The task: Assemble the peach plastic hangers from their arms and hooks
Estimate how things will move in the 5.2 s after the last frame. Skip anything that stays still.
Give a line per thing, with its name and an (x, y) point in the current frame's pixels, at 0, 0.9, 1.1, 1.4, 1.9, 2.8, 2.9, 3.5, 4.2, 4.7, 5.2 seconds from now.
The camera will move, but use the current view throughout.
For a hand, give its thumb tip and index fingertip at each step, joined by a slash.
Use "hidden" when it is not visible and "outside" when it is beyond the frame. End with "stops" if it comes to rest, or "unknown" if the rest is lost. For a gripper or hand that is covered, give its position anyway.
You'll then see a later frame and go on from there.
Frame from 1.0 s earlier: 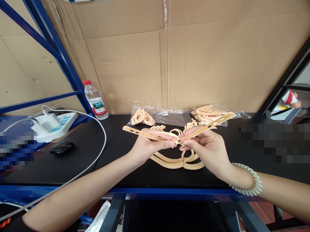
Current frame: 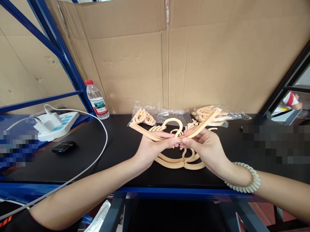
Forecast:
assembled peach plastic hanger: (177, 139) (186, 149) (187, 155) (186, 159) (186, 157) (184, 163) (184, 162) (187, 166) (188, 167) stops
assembled peach plastic hanger: (184, 165) (184, 165) (184, 165) (184, 165) (184, 165) (184, 167) (183, 167) (187, 170) stops
left hand: (179, 140)/(178, 138) (169, 145)/(160, 133) (166, 153)/(156, 151) (165, 160)/(157, 156) (168, 165)/(167, 153) (171, 167)/(175, 167) (171, 166)/(175, 166) (174, 168)/(179, 167) (179, 170)/(179, 171) (158, 131)/(163, 130) (150, 144)/(168, 147)
right hand: (181, 141)/(184, 135) (213, 138)/(210, 129) (213, 141)/(211, 136) (209, 147)/(212, 149) (211, 157)/(205, 150) (197, 173)/(188, 164) (194, 170)/(189, 165) (195, 171)/(196, 173) (195, 176)/(194, 172) (204, 178)/(193, 162) (199, 175)/(197, 170)

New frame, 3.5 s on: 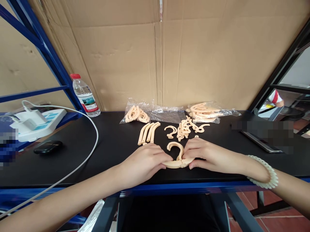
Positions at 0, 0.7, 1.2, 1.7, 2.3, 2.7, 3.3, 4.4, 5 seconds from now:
peach plastic hanger arm: (154, 131) (154, 131) (154, 131) (154, 131) (154, 131) (154, 131) (151, 131) (154, 123) (159, 129)
peach plastic hanger hook: (173, 129) (173, 129) (173, 129) (173, 129) (173, 129) (173, 129) (173, 129) (174, 125) (186, 116)
left hand: (167, 165)/(172, 164) (172, 167)/(172, 168) (151, 128)/(156, 128) (143, 142)/(162, 145) (155, 167)/(169, 142) (160, 153)/(164, 157) (156, 125)/(155, 123) (160, 117)/(164, 118) (164, 127)/(167, 125)
right hand: (187, 167)/(189, 168) (187, 171)/(187, 168) (195, 173)/(185, 158) (192, 170)/(190, 166) (190, 164)/(190, 163) (190, 163)/(190, 162) (192, 140)/(188, 137) (175, 119)/(175, 121) (189, 110)/(192, 112)

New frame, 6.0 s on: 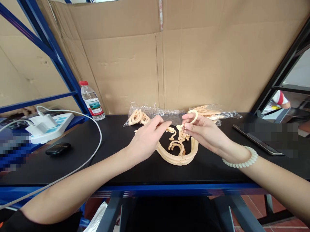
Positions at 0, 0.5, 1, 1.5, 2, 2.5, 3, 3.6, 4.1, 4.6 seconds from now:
peach plastic hanger arm: (159, 128) (157, 124) (162, 124) (157, 135) (156, 137) (152, 140) (153, 140) (154, 140) (155, 137) (158, 135)
peach plastic hanger hook: (191, 120) (191, 119) (192, 125) (189, 128) (192, 123) (189, 126) (185, 128) (185, 130) (186, 129) (170, 130)
left hand: (157, 130)/(170, 124) (159, 127)/(169, 127) (169, 132)/(163, 111) (176, 139)/(175, 135) (175, 140)/(173, 137) (175, 142)/(172, 140) (176, 145)/(174, 141) (178, 144)/(175, 142) (178, 143)/(171, 143) (179, 148)/(176, 144)
right hand: (185, 125)/(184, 117) (182, 128)/(185, 127) (179, 133)/(187, 131) (176, 138)/(181, 131) (183, 131)/(186, 129) (180, 136)/(180, 135) (178, 139)/(178, 139) (176, 140)/(179, 140) (179, 141)/(177, 139) (178, 134)/(178, 140)

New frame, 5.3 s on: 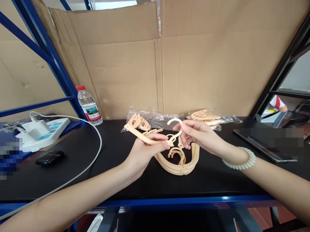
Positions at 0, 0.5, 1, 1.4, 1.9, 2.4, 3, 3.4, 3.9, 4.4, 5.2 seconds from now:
peach plastic hanger arm: (147, 139) (112, 138) (117, 141) (118, 143) (140, 144) (142, 146) (141, 147) (143, 149) (139, 150) stops
peach plastic hanger hook: (177, 128) (134, 117) (139, 121) (140, 122) (164, 128) (165, 131) (163, 132) (166, 134) (165, 138) (166, 148) (168, 143)
peach plastic hanger arm: (154, 132) (154, 132) (160, 129) (164, 126) (186, 135) (199, 123) (190, 133) (196, 140) (196, 135) (202, 136) (200, 137)
left hand: (170, 144)/(167, 139) (137, 135)/(134, 132) (141, 138)/(139, 136) (144, 139)/(141, 134) (167, 145)/(164, 142) (167, 149)/(164, 146) (168, 148)/(166, 147) (170, 151)/(169, 148) (168, 153)/(167, 149) (170, 158)/(172, 156) (171, 156)/(170, 155)
right hand: (179, 128)/(175, 132) (148, 129)/(145, 129) (144, 142)/(142, 144) (159, 132)/(151, 134) (183, 144)/(171, 146) (192, 129)/(189, 130) (190, 131)/(181, 127) (174, 152)/(173, 147) (177, 150)/(175, 147) (176, 153)/(175, 151) (174, 154)/(175, 151)

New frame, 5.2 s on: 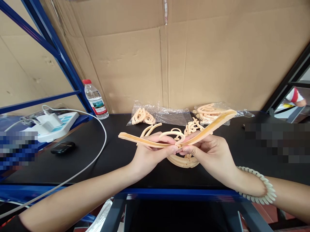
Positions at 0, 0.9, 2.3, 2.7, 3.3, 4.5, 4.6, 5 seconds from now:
peach plastic hanger arm: (147, 142) (166, 139) (170, 152) (173, 153) (169, 154) stops
peach plastic hanger hook: (175, 135) (190, 130) (188, 145) stops
peach plastic hanger arm: (210, 129) (203, 133) (202, 148) (202, 150) (198, 150) (201, 152) stops
peach plastic hanger hook: (178, 130) (178, 130) (178, 130) (178, 130) (178, 130) (178, 130) (178, 129) (183, 111)
left hand: (178, 148)/(177, 146) (172, 134)/(170, 134) (165, 139)/(165, 133) (176, 170)/(178, 153) (171, 163)/(173, 151) (155, 129)/(154, 124) (156, 128)/(155, 124) (161, 127)/(158, 132)
right hand: (181, 146)/(182, 143) (204, 125)/(202, 110) (203, 139)/(197, 135) (206, 156)/(195, 149) (206, 151)/(191, 147) (175, 126)/(179, 125) (176, 126)/(181, 126) (185, 108)/(187, 110)

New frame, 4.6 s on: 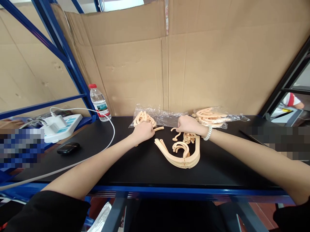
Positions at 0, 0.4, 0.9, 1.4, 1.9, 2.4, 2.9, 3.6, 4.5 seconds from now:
peach plastic hanger arm: (153, 131) (157, 131) (163, 135) (165, 134) (166, 130) (161, 133) (160, 133) (157, 135) (158, 138)
peach plastic hanger hook: (178, 132) (182, 115) (192, 116) (195, 117) (198, 113) (198, 119) (195, 118) (190, 125) (186, 130)
left hand: (156, 131)/(155, 127) (162, 130)/(159, 134) (168, 132)/(173, 133) (168, 137)/(175, 134) (164, 130)/(160, 126) (161, 124)/(161, 126) (171, 137)/(175, 133) (175, 141)/(174, 138) (175, 143)/(175, 141)
right hand: (176, 129)/(180, 128) (184, 112)/(186, 114) (193, 111)/(195, 114) (193, 120)/(195, 118) (197, 114)/(197, 117) (194, 118)/(196, 121) (187, 129)/(186, 126) (183, 136)/(181, 137) (180, 139)/(181, 141)

